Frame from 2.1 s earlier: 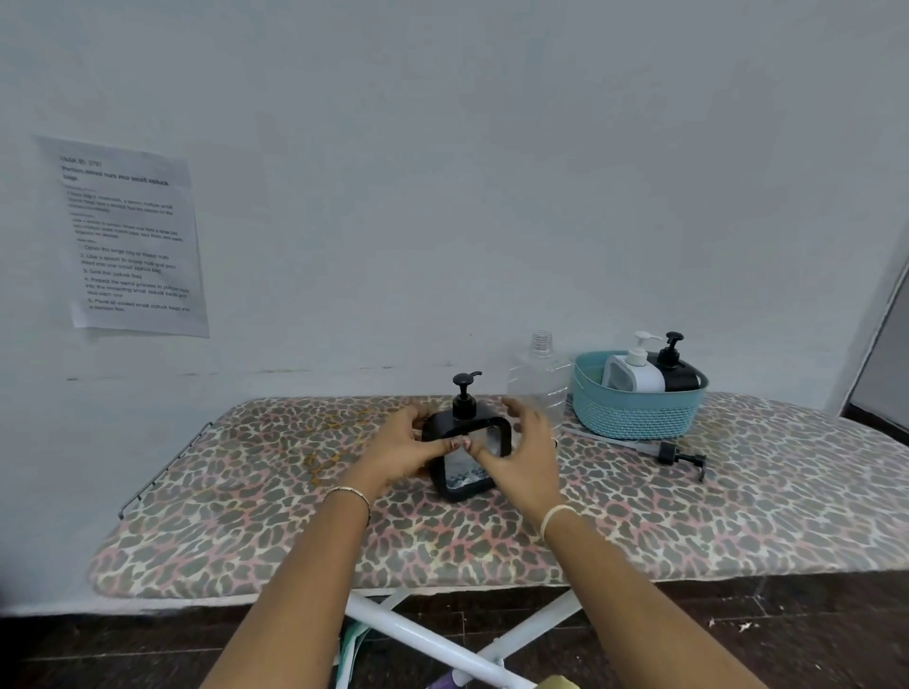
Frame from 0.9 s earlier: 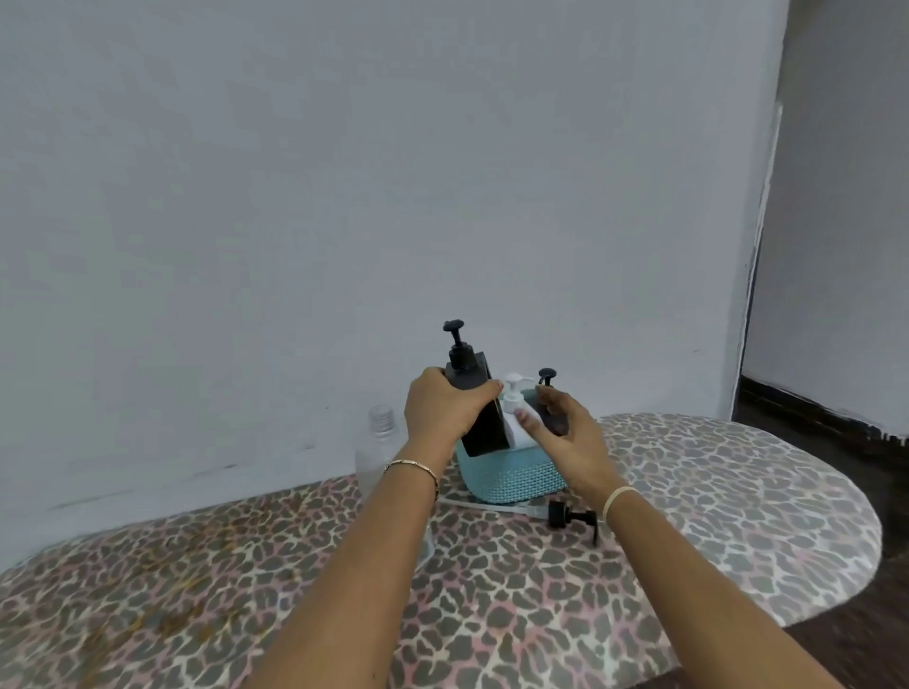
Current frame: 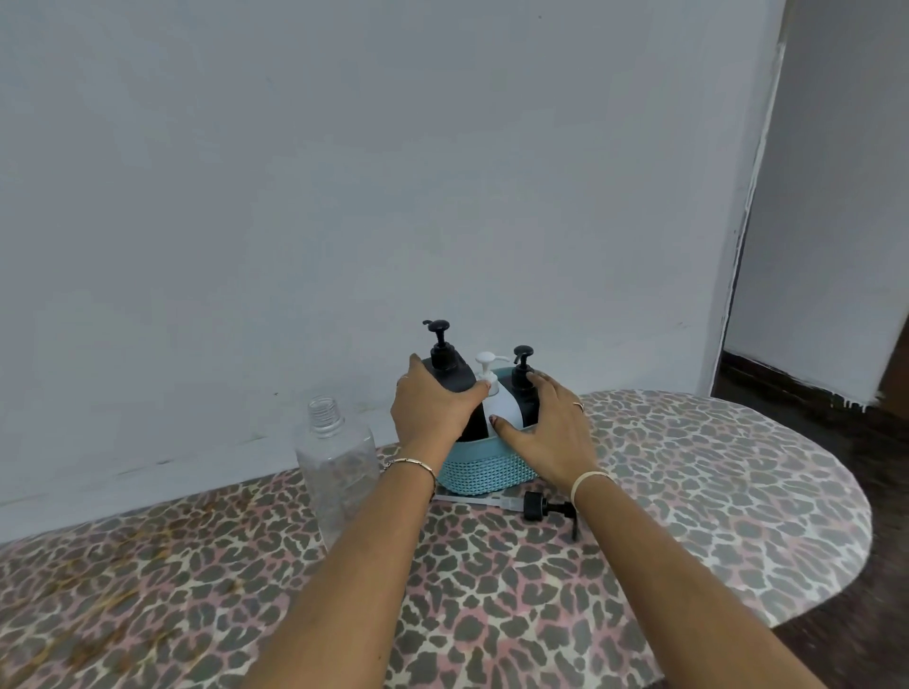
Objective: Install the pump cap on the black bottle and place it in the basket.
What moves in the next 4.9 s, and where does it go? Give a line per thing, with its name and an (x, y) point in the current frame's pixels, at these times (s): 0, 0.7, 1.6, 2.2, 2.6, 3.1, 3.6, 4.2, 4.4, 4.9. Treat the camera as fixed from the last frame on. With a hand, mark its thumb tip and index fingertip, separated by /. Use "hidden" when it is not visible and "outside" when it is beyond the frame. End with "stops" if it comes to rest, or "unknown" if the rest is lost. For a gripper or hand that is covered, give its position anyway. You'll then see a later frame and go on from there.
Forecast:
black square pump bottle: (457, 395) (465, 415) (463, 419) (464, 418) (464, 418) (461, 413) (464, 414) (459, 408) stops
black square pump bottle: (524, 398) (529, 399) (528, 398) (528, 399) (529, 399) (527, 399) (524, 398) (524, 385) (525, 380) (522, 368)
left hand: (491, 378)/(442, 367) (500, 411)/(444, 398) (460, 395)/(444, 379) (458, 393)/(444, 379) (458, 394)/(444, 383) (490, 423)/(449, 391) (489, 424)/(453, 393) (480, 404)/(449, 387) (468, 383)/(453, 380) (485, 420)/(441, 380)
right hand: (495, 416)/(532, 372) (512, 409)/(527, 383) (518, 401)/(525, 376) (521, 398)/(536, 381) (521, 399)/(537, 380) (520, 401)/(534, 383) (522, 403)/(533, 385) (517, 406)/(546, 380) (514, 400)/(536, 386) (502, 401)/(542, 372)

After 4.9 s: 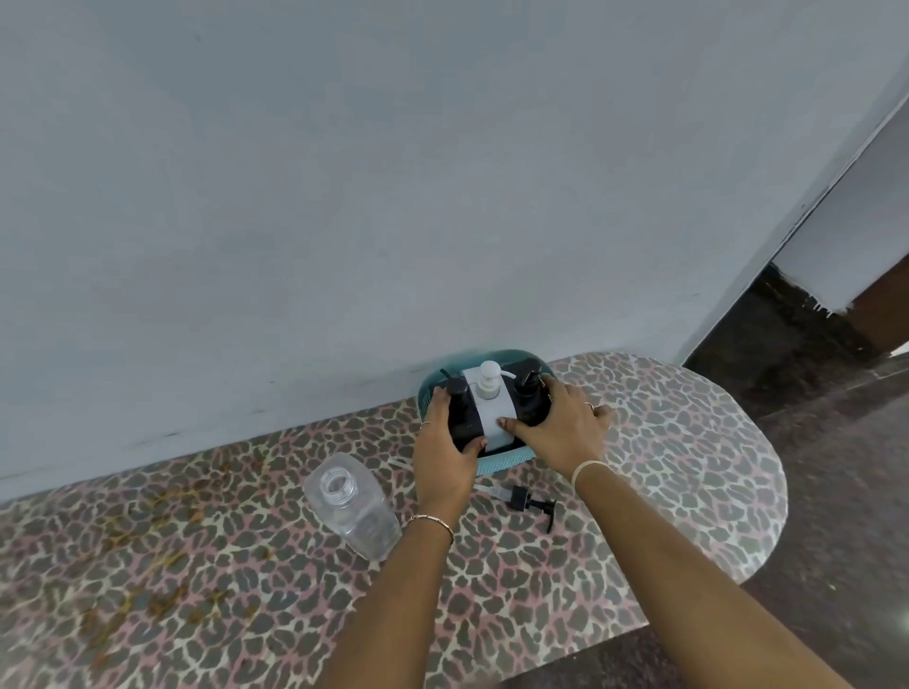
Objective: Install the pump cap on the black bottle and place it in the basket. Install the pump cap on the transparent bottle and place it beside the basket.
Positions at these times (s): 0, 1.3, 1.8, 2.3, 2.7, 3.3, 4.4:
black pump cap with tube: (523, 499) (523, 499) (523, 499) (523, 499) (523, 499) (523, 499) (511, 530)
left hand: (486, 440)/(445, 387) (471, 430)/(444, 383) (471, 416)/(446, 382) (461, 405)/(450, 380) (449, 427)/(420, 407) (461, 442)/(436, 420) (360, 567)/(313, 531)
right hand: (503, 417)/(546, 376) (520, 426)/(546, 374) (490, 383)/(539, 320) (487, 373)/(487, 365) (548, 359)/(559, 344) (568, 430)/(562, 425) (504, 546)/(504, 514)

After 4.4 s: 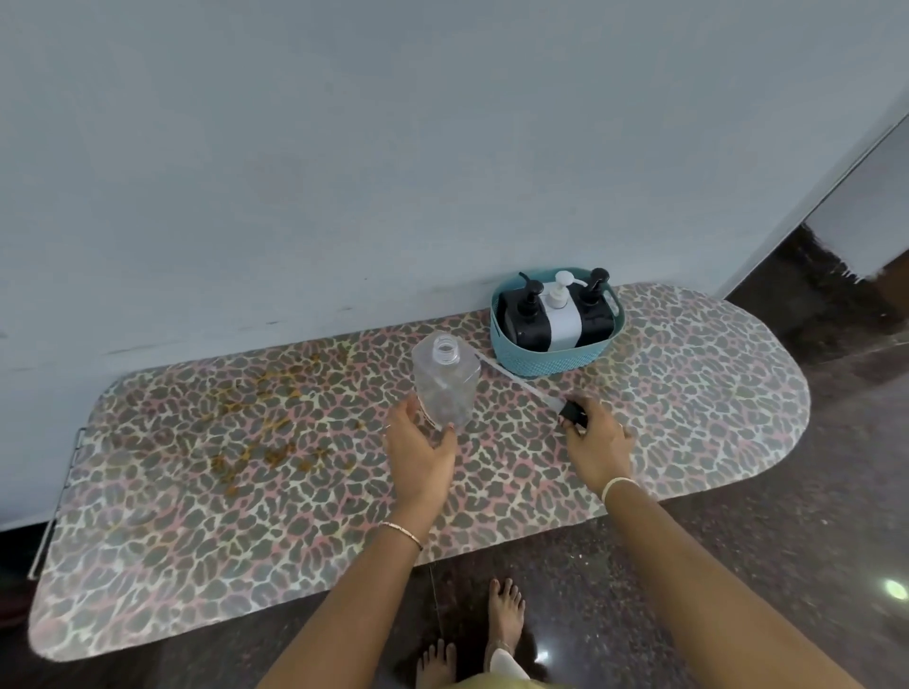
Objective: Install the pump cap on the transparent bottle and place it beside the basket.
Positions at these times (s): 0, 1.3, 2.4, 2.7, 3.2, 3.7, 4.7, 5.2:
transparent bottle: (446, 385) (431, 377) (429, 375) (431, 374) (429, 378) (420, 384) stops
black pump cap with tube: (572, 412) (592, 183) (440, 298) (436, 323) (440, 334) (421, 337) (411, 328) (413, 332)
left hand: (454, 423)/(412, 395) (455, 391)/(410, 343) (452, 387)/(395, 337) (464, 377)/(408, 322) (457, 388)/(420, 336) (450, 393)/(409, 339) (439, 379)/(406, 325) (445, 388)/(404, 329)
right hand: (567, 423)/(567, 400) (585, 193)/(598, 178) (440, 317)/(443, 283) (435, 340)/(435, 312) (423, 353)/(448, 321) (402, 351)/(431, 335) (408, 345)/(410, 317) (387, 349)/(413, 324)

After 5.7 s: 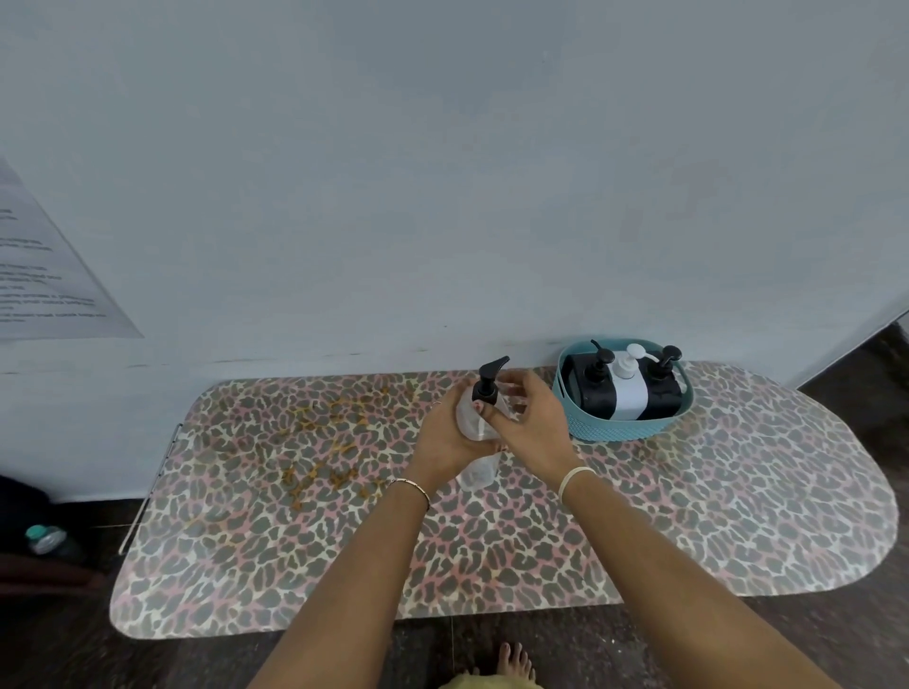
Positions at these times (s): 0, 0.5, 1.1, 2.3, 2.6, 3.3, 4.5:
transparent bottle: (479, 430) (479, 433) (481, 432) (480, 431) (481, 431) (507, 434) (747, 375)
black pump cap with tube: (486, 388) (487, 393) (487, 391) (487, 387) (488, 391) (506, 387) (761, 336)
left hand: (500, 442)/(468, 380) (507, 448)/(473, 387) (508, 444)/(484, 388) (510, 434)/(481, 385) (497, 433)/(470, 381) (527, 450)/(493, 392) (619, 375)/(598, 362)
right hand: (477, 402)/(495, 380) (471, 405)/(489, 385) (488, 405)/(482, 382) (490, 398)/(492, 389) (490, 404)/(496, 395) (542, 410)/(538, 383) (729, 382)/(759, 374)

